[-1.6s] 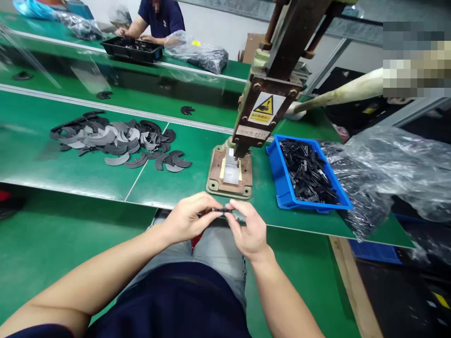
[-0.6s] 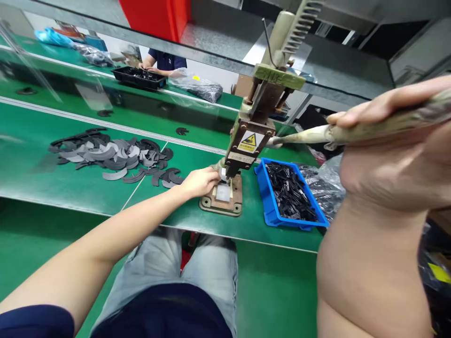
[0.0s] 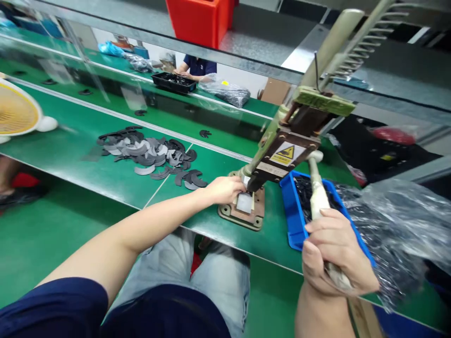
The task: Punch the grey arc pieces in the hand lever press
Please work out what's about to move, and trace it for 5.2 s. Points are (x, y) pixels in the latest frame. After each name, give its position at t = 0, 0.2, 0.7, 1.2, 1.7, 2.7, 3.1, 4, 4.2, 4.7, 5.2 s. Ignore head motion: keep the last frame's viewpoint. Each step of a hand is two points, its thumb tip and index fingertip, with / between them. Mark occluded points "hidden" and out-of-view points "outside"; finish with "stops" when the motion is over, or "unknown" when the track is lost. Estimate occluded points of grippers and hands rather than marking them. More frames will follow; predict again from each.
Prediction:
cream press lever handle: (320, 202) (318, 202) (318, 201) (320, 203) (322, 205) (319, 201) (318, 200) (319, 200) (319, 200) (320, 201) (411, 158)
grey arc piece: (191, 186) (193, 186) (198, 185) (233, 192) (242, 195) (245, 195) (245, 195) (245, 195) (245, 195) (245, 195) (244, 192)
grey arc piece: (199, 181) (199, 181) (199, 181) (199, 181) (199, 181) (199, 181) (195, 178) (240, 184) (241, 186) (241, 187) (236, 190)
left hand: (240, 190)/(244, 193) (216, 176)/(221, 175) (202, 181)/(203, 180) (236, 187)/(232, 186) (249, 193)/(240, 189) (198, 172)/(195, 167) (197, 177)/(195, 172) (242, 189)/(235, 185) stops
right hand: (300, 240)/(311, 257) (303, 239)/(312, 256) (309, 239)/(312, 256) (314, 242)/(315, 258) (304, 243)/(324, 248) (319, 246)/(309, 251) (318, 245)/(310, 251) (320, 248)/(311, 253) (320, 247)/(312, 254) (316, 246)/(308, 255) outside

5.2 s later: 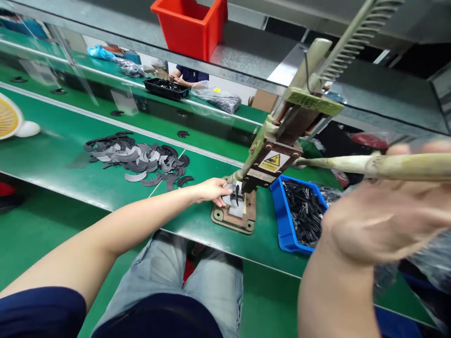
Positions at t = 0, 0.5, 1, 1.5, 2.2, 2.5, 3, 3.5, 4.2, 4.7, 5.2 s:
black plastic strip: (235, 195) (230, 226) (233, 235) (233, 236) (237, 244) (210, 182) (217, 149) stops
grey arc piece: (237, 196) (230, 231) (231, 238) (231, 231) (232, 238) (209, 181) (217, 148) stops
grey arc piece: (229, 195) (212, 226) (214, 236) (223, 247) (228, 253) (207, 186) (216, 149) stops
black plastic strip: hidden hidden hidden hidden hidden hidden hidden hidden (311, 223) (256, 233) (230, 245)
grey arc piece: (188, 192) (188, 192) (188, 192) (188, 192) (188, 192) (188, 192) (188, 192) (205, 201) (204, 197) stops
left hand: (237, 192)/(227, 193) (233, 224)/(221, 222) (233, 229)/(220, 227) (233, 233)/(216, 237) (235, 233)/(230, 231) (210, 181)/(203, 183) (208, 156)/(207, 152) (203, 206)/(209, 199) (200, 203)/(202, 194) (218, 228)/(222, 214) (225, 250)/(231, 243)
right hand: (441, 212)/outside (225, 226)/(228, 225) (233, 238)/(233, 230) (234, 241)/(232, 233) (244, 245)/(245, 231) (270, 233)/(270, 225) (265, 234)/(265, 226) (275, 243)/(275, 234) (310, 222)/(308, 219) (256, 243)/(258, 234) (236, 250)/(236, 243)

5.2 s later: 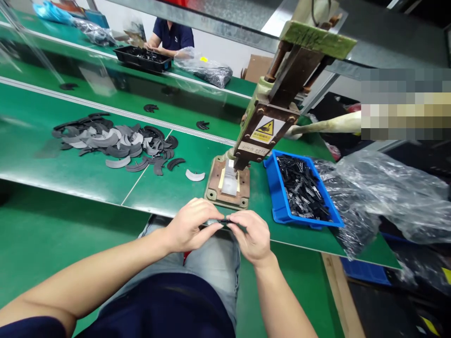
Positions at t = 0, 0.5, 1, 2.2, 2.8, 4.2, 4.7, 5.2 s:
cream press lever handle: (359, 122) (359, 122) (359, 122) hidden (307, 175) stops
black plastic strip: (224, 222) (222, 175) (225, 178) (229, 172) (232, 175) stops
grey arc piece: (195, 177) hidden hidden hidden hidden (216, 171) (226, 176) (227, 178)
left hand: (219, 226)/(225, 219) (219, 179)/(221, 178) (221, 178)/(222, 176) (223, 173)/(227, 174) (224, 174)/(230, 176) (216, 177)/(220, 171) (233, 171)/(222, 169) (233, 175)/(230, 171)
right hand: (231, 225)/(230, 219) (306, 180)/(326, 160) unknown

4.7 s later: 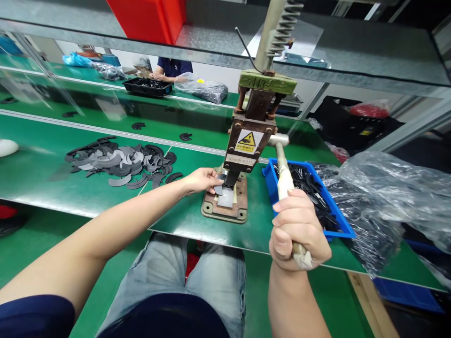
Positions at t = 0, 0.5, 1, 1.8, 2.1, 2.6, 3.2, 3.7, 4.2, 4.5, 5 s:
cream press lever handle: (285, 183) (285, 183) (284, 181) (283, 181) (283, 181) (279, 182) (278, 183) (278, 181) (345, 106) (352, 121) (352, 121)
black plastic strip: (228, 187) (228, 187) (228, 187) (228, 187) (228, 187) (228, 187) (228, 187) (228, 187) (225, 183) (218, 190) (218, 225)
grey arc piece: (219, 188) (221, 189) (221, 189) (221, 187) (221, 187) (221, 187) (221, 187) (221, 187) (220, 185) (207, 193) (201, 234)
grey arc piece: (173, 176) (173, 176) (173, 176) (173, 176) (173, 176) (185, 176) (215, 183) (217, 184) (217, 186) (208, 191) (202, 222)
left hand: (227, 182)/(217, 181) (228, 186)/(225, 182) (228, 186)/(225, 183) (192, 162)/(195, 161) (166, 173)/(167, 169) (190, 176)/(183, 176) (223, 182)/(217, 182) (223, 183)/(215, 182) (225, 181)/(221, 183) (219, 185)/(208, 188) (215, 219)/(204, 218)
right hand: (280, 228)/(278, 236) (280, 227)/(279, 235) (279, 225)/(280, 234) (276, 225)/(281, 234) (278, 231)/(288, 234) (275, 222)/(282, 234) (278, 225)/(281, 234) (283, 224)/(282, 235) outside/(431, 9) (271, 190)/(279, 179) (211, 223)/(216, 221)

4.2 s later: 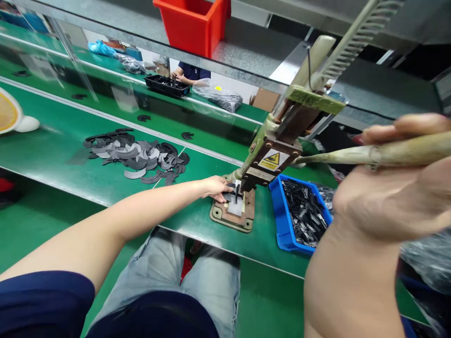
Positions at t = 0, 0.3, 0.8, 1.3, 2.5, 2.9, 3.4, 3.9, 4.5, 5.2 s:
cream press lever handle: (377, 155) (380, 167) stops
black plastic strip: (236, 192) (232, 199) (232, 236) (228, 233) (224, 210) (221, 139) (216, 147) stops
grey arc piece: (236, 195) (229, 202) (226, 243) (226, 229) (220, 206) (220, 139) (215, 146) stops
grey arc piece: (229, 194) (222, 199) (215, 233) (219, 243) (217, 215) (218, 140) (213, 148) stops
black plastic strip: hidden hidden hidden hidden hidden hidden hidden (317, 229) (250, 243) (233, 249)
left hand: (237, 191)/(232, 191) (235, 195)/(223, 195) (236, 229)/(221, 225) (229, 224)/(222, 217) (221, 207)/(216, 208) (217, 145)/(216, 140) (210, 196)/(210, 192) (209, 199)/(208, 196) (242, 250)/(249, 234) (229, 255)/(236, 245)
right hand: outside (291, 210)/(298, 201) (227, 230)/(230, 229) (231, 239)/(229, 232) (245, 239)/(247, 227) (271, 260)/(271, 250) (299, 228)/(304, 220) (314, 230)/(314, 231) (257, 252)/(261, 245) (240, 255)/(244, 249)

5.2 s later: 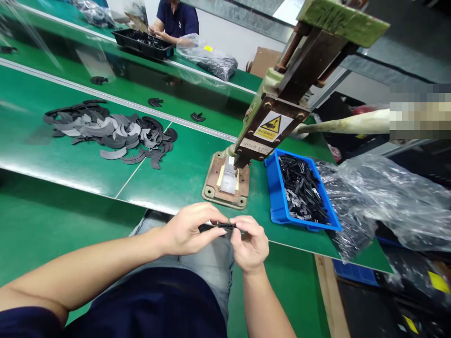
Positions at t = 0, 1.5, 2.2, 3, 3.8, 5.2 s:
cream press lever handle: (373, 122) hidden (305, 176) stops
black plastic strip: (225, 226) (231, 172) stops
grey arc piece: hidden hidden (162, 152) (208, 165) (227, 174) (227, 173)
left hand: (222, 232)/(229, 222) (225, 173)/(232, 175) (165, 157)/(161, 156) (208, 168)/(204, 168) (235, 172)/(231, 169) (149, 160)/(147, 156)

